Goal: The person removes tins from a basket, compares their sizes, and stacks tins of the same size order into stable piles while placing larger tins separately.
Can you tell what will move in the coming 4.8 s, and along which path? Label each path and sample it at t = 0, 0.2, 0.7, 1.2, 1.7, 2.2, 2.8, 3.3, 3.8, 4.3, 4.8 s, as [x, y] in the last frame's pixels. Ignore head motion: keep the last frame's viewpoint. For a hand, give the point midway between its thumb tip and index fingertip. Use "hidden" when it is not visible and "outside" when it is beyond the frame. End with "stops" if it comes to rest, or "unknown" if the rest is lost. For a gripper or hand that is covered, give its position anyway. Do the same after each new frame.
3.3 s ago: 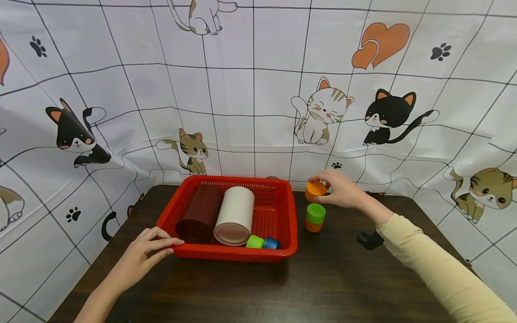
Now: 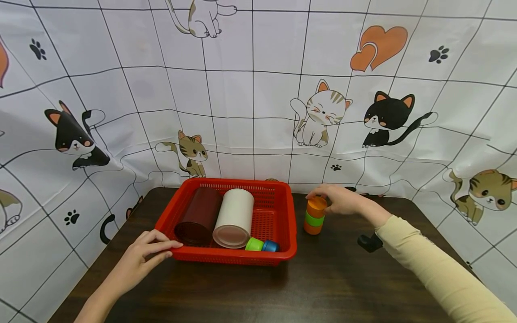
right hand: [312, 205] [313, 204] [313, 205] [312, 205] [309, 203] [294, 197] [263, 216] [256, 233] [261, 241] [264, 248] [265, 240]

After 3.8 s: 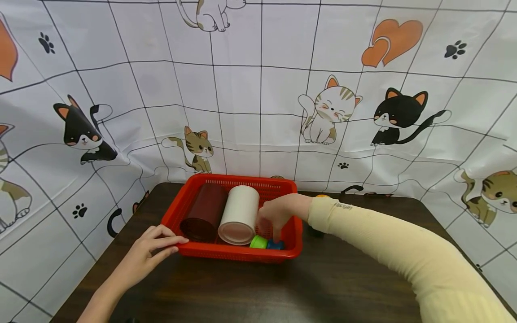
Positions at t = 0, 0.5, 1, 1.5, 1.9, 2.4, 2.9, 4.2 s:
small blue tin: [275, 245] [275, 245] [275, 239] [275, 229] [270, 218] [276, 202] [285, 193] [321, 186]
right hand: [266, 239] [269, 245] [271, 238] [271, 229] [266, 217] [271, 201] [281, 193] [315, 185]

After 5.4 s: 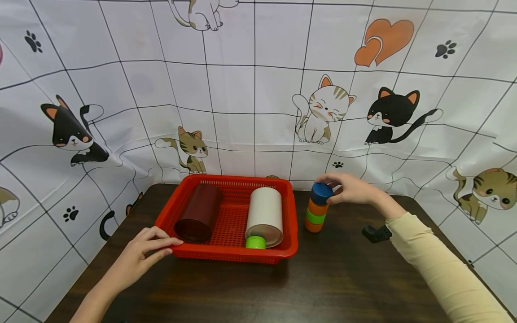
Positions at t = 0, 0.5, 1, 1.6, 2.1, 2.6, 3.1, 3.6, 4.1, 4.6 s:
large white tin: [264, 216] [264, 216] [264, 216] [264, 216] [264, 216] [264, 216] [263, 216] [250, 216] [241, 215] [235, 215]
right hand: [316, 191] [316, 192] [317, 192] [308, 185] [290, 194] [281, 207] [279, 216] [261, 216] [252, 217] [248, 219]

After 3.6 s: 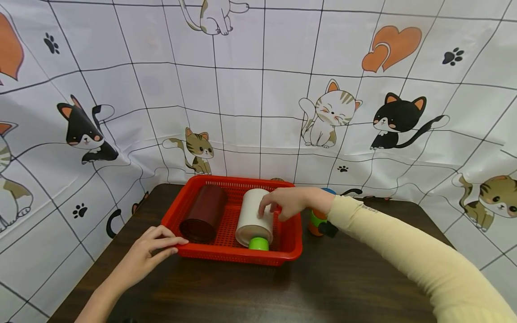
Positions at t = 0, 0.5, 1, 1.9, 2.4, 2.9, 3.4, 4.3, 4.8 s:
small lime green tin: [258, 244] [258, 244] [258, 244] [258, 244] [261, 245] [265, 246] [269, 244] [272, 229] [275, 222]
large white tin: [255, 217] [246, 216] [241, 216] stops
right hand: [266, 217] [258, 218] [253, 221] [262, 233] [258, 243] [262, 251] [266, 245] [266, 230] [268, 224]

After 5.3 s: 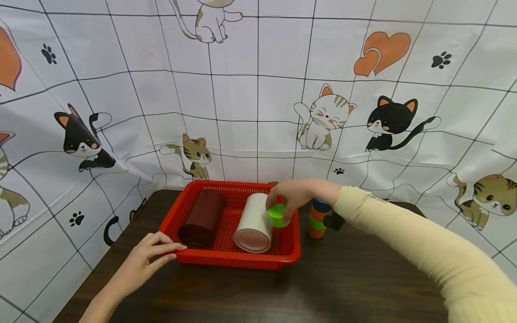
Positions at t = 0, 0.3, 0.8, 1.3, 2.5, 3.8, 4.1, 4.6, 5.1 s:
small lime green tin: [279, 215] [286, 209] [301, 195] [314, 187] [326, 186] [326, 190] stops
right hand: [272, 215] [279, 209] [294, 195] [307, 187] [319, 186] [319, 189] [318, 190] [301, 188] [269, 199]

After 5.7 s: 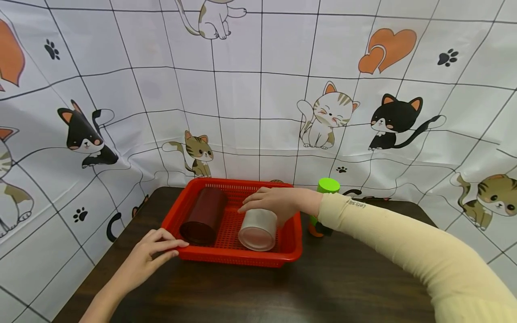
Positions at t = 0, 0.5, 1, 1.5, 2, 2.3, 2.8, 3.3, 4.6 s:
large white tin: [259, 223] [259, 223] [253, 222] [250, 221] [251, 222] [252, 222] [249, 218] [254, 200] [302, 204]
right hand: [254, 221] [251, 232] [245, 234] [240, 234] [239, 232] [239, 231] [234, 221] [247, 189] [301, 185]

